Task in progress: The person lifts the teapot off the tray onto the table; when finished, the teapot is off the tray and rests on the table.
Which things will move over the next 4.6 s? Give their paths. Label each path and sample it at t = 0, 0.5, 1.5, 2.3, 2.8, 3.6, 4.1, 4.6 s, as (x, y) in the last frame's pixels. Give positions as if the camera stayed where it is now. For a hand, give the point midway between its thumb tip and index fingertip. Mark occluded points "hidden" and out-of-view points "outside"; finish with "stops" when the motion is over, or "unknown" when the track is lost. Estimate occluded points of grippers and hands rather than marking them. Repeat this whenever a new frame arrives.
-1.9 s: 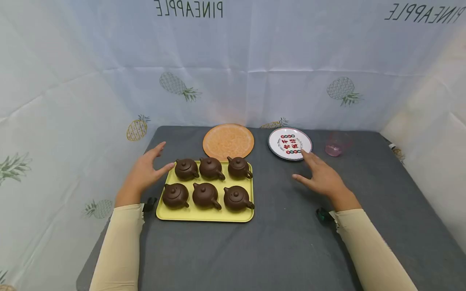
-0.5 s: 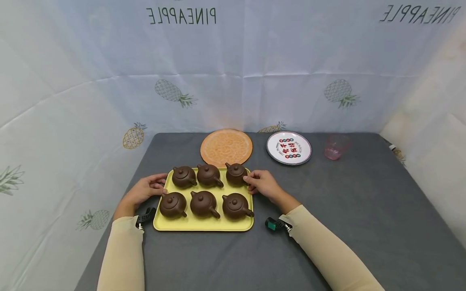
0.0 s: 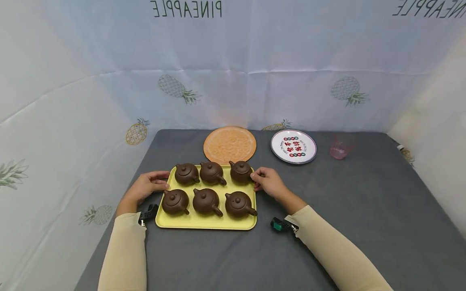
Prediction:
brown clay teapot: (241, 172) (252, 168) (277, 171) stops
right hand: (252, 179) (264, 174) (289, 178) (293, 173) (268, 189) (252, 215) (252, 213) (258, 206)

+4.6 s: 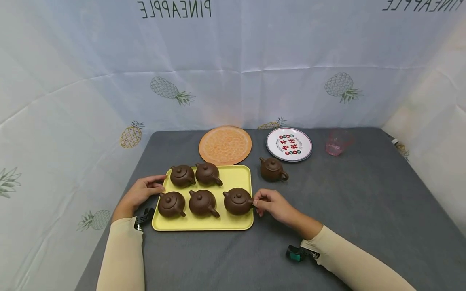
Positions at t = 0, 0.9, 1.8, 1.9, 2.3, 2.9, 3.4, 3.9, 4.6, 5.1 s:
brown clay teapot: (237, 201) (272, 171) (301, 168) (301, 168) (297, 170) stops
right hand: (254, 206) (291, 177) (318, 175) (317, 176) (313, 177) (313, 177) (319, 167) (277, 174) (218, 213) (215, 215)

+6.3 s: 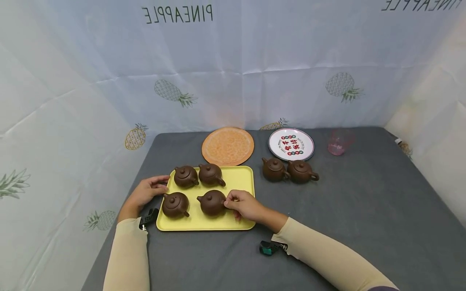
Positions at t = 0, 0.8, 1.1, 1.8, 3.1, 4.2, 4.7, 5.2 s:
brown clay teapot: (213, 203) (250, 179) (271, 168) (315, 159) (329, 169) stops
right hand: (225, 208) (268, 184) (290, 173) (337, 166) (347, 175) (289, 164) (241, 176) (223, 179)

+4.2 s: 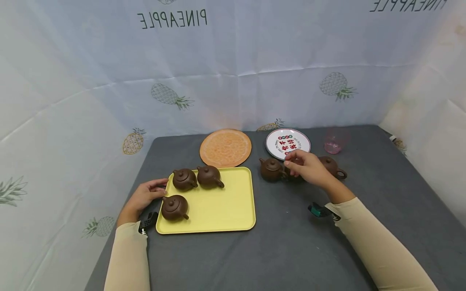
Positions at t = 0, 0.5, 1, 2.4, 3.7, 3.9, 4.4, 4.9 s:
brown clay teapot: (208, 177) (208, 177) (208, 177) (211, 177) (249, 181) (257, 182) (271, 193) (272, 199)
right hand: (286, 163) (239, 176) (222, 180) (222, 181) (265, 185) (275, 187) (289, 198) (290, 204)

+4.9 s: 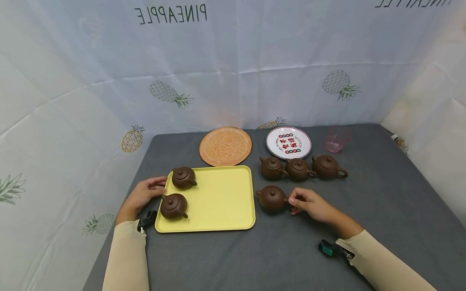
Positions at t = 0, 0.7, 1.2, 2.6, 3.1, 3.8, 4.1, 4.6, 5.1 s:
brown clay teapot: (183, 178) (183, 178) (183, 178) (183, 178) (183, 177) (182, 180) (183, 180) (184, 182) (197, 180)
right hand: (291, 205) (292, 206) (295, 192) (197, 183) (189, 180) (189, 184) (190, 184) (193, 186) (208, 185)

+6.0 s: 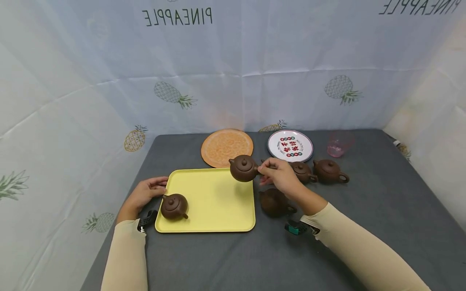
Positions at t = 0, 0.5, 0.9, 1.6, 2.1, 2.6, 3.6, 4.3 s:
brown clay teapot: (243, 168) (266, 171) (285, 178) (298, 189) (303, 197) (303, 197) hidden (303, 200)
right hand: (259, 171) (283, 175) (304, 183) (316, 195) (322, 202) (321, 202) (281, 190) (204, 207)

